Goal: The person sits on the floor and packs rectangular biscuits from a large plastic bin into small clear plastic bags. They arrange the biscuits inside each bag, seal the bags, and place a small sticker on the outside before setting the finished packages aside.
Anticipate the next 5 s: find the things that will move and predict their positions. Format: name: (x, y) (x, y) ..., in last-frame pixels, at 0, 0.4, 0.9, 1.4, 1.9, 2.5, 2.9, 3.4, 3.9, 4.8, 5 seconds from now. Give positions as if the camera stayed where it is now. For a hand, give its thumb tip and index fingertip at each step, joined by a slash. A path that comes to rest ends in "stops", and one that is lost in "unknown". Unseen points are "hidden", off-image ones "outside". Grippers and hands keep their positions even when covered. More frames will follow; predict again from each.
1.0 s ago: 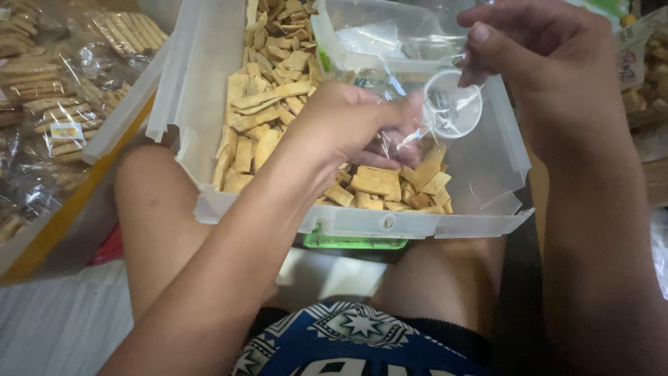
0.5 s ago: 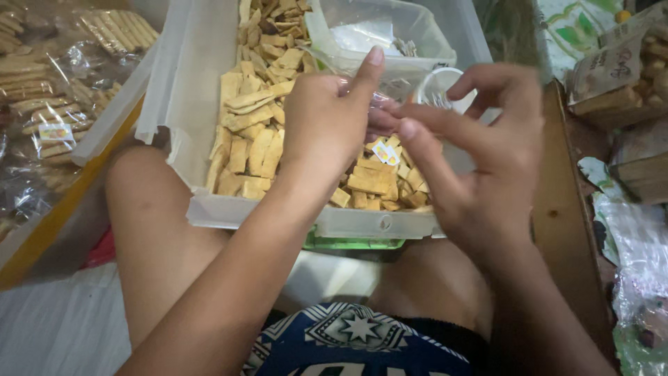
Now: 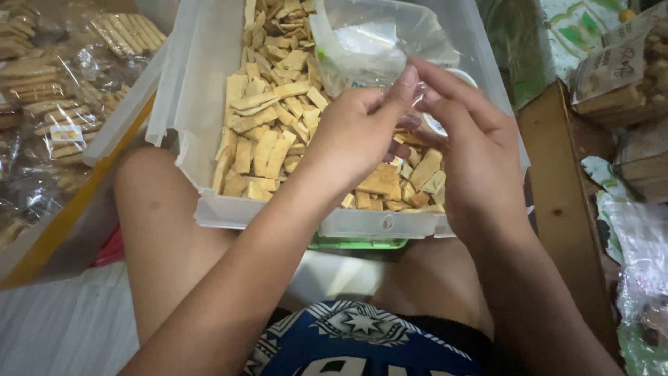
clear plastic bag: (402, 94) (431, 82) (407, 71) (362, 50) (366, 57) (380, 59) (375, 60) (391, 71) (413, 73) (423, 81) (420, 83)
rectangular biscuit: hidden hidden hidden hidden (348, 195) (353, 204) (481, 86) (444, 80) (401, 97) (403, 118) (401, 129)
left hand: (413, 79)/(417, 118) (401, 65)/(404, 94) (373, 59)/(372, 81) (311, 19)/(322, 46) (324, 34)/(334, 55) (334, 48)/(343, 67) (324, 45)/(334, 64) (359, 58)/(360, 73) (391, 93)/(382, 67) (397, 97)/(397, 100) (398, 98)/(401, 101)
right hand: (437, 106)/(421, 73) (462, 87)/(467, 62) (436, 115)/(444, 38) (317, 164)/(323, 156) (354, 188)/(361, 192) (364, 198)/(359, 194) (501, 100)/(483, 96) (482, 94)/(477, 81) (428, 120)/(429, 85) (422, 140)/(422, 109) (423, 142)/(422, 115)

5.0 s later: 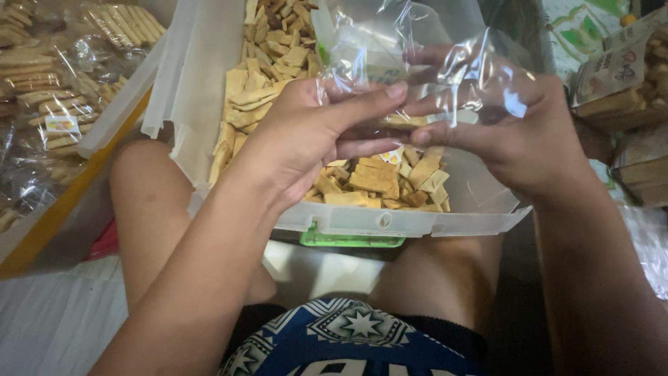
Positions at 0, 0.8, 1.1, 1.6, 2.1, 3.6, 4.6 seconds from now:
clear plastic bag: (417, 75) (410, 85) (394, 58) (360, 50) (358, 53) (415, 76) (342, 43)
rectangular biscuit: (399, 122) hidden hidden (373, 86) (375, 83) (400, 126) (350, 66)
rectangular biscuit: hidden (423, 206) (423, 206) (423, 206) (415, 195) (398, 101) (342, 52)
left hand: (395, 90)/(398, 94) (407, 133)/(411, 105) (377, 79)/(379, 58) (361, 79)/(364, 64) (363, 80)/(365, 65) (399, 114)/(403, 96) (344, 51)/(347, 36)
right hand: (421, 135)/(420, 108) (454, 141)/(419, 127) (495, 81)/(478, 73) (439, 176)/(427, 168) (421, 206)/(410, 192) (440, 125)/(442, 98) (482, 43)/(477, 25)

